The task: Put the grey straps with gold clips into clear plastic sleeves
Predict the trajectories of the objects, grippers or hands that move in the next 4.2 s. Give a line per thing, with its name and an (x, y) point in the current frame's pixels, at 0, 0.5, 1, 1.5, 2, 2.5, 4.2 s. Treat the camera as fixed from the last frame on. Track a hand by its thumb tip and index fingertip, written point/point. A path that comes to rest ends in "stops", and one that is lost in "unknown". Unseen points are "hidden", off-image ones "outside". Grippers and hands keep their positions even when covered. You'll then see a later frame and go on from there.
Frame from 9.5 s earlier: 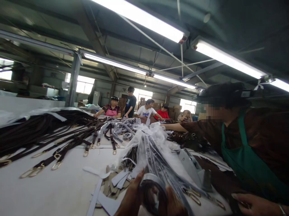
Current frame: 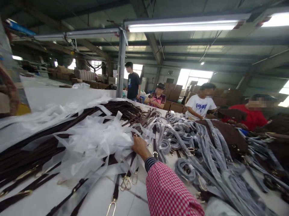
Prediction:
right hand: (129, 146)/(131, 138) (120, 143)/(120, 140) unknown

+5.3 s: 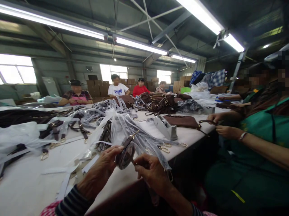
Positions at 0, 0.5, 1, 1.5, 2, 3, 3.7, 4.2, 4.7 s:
coiled strap with gold clips in a clear sleeve: (126, 154) (122, 155) (126, 156) (127, 158) (126, 158) (126, 161) stops
paper wrapping strip: (132, 161) (125, 157) (126, 154) (128, 158) (126, 157) (128, 160) (128, 160) (129, 161) (127, 158)
left hand: (125, 147)/(127, 151) (125, 149)/(124, 157) (128, 159)/(125, 162) (129, 163)/(129, 168) (128, 166)/(128, 149) (129, 168)/(130, 162) (129, 167)/(131, 163) unknown
right hand: (135, 168)/(133, 166) (133, 163)/(126, 162) (131, 163)/(128, 167) (132, 162)/(130, 166) (128, 162)/(124, 157) (126, 166)/(129, 159) (129, 161)/(129, 161) (132, 158)/(130, 162) (131, 157)/(132, 160)

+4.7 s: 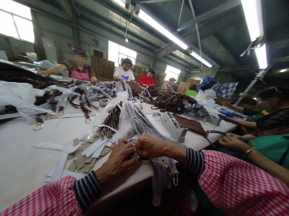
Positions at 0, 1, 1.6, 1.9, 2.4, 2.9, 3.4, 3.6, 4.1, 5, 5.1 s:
coiled strap with gold clips in a clear sleeve: (135, 153) (133, 146) (131, 141) (131, 141) (137, 130) (141, 132) (141, 130) (142, 130) (144, 132) (147, 134) (147, 135)
paper wrapping strip: (135, 151) (133, 145) (131, 139) (131, 139) (139, 126) (144, 130) (143, 129) (143, 129) (145, 130) (148, 132) (147, 132)
piece of clear tape: hidden hidden hidden hidden hidden hidden (189, 129) (187, 133) (154, 131) (148, 133) (148, 134)
left hand: (140, 159)/(141, 157) (137, 145)/(130, 151) (133, 141)/(128, 146) (137, 141)/(131, 146) (142, 127)/(139, 131) (146, 131)/(142, 134) (145, 130)/(142, 133) (144, 129)/(143, 133) (147, 130)/(144, 136) stops
right hand: (140, 151)/(140, 154) (142, 152)/(137, 150) (141, 149)/(132, 138) (141, 150)/(134, 136) (185, 128)/(182, 123) (184, 126)/(184, 127) (188, 130)/(190, 132) (186, 133)/(190, 136) (156, 131)/(159, 136) (149, 136)/(151, 140) (149, 137)/(149, 139)

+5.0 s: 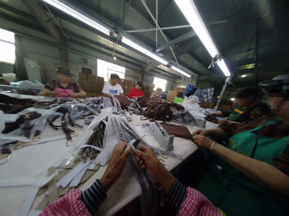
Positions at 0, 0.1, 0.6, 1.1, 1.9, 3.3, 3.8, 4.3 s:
coiled strap with gold clips in a clear sleeve: (132, 149) (132, 149) (129, 149) (127, 149) (125, 159) (115, 149) hidden hidden
paper wrapping strip: (132, 146) (132, 147) (130, 146) (126, 145) hidden (118, 145) hidden hidden
piece of clear tape: (133, 148) (133, 148) (130, 147) (126, 146) hidden hidden hidden hidden
long strap with gold clips in a clear sleeve: hidden hidden hidden hidden hidden hidden (128, 141) (121, 143)
left hand: (132, 145)/(129, 153) (131, 144)/(129, 153) (128, 144)/(127, 153) (123, 145)/(124, 152) (120, 148)/(122, 156) (115, 117)/(111, 126) (127, 138)/(125, 137) (120, 134)/(116, 133)
right hand: (133, 150)/(137, 154) (133, 151)/(135, 154) (131, 152)/(132, 152) (128, 151)/(131, 148) (124, 151)/(125, 151) (136, 155)/(136, 142) (130, 141)/(132, 142) (123, 149)/(123, 147)

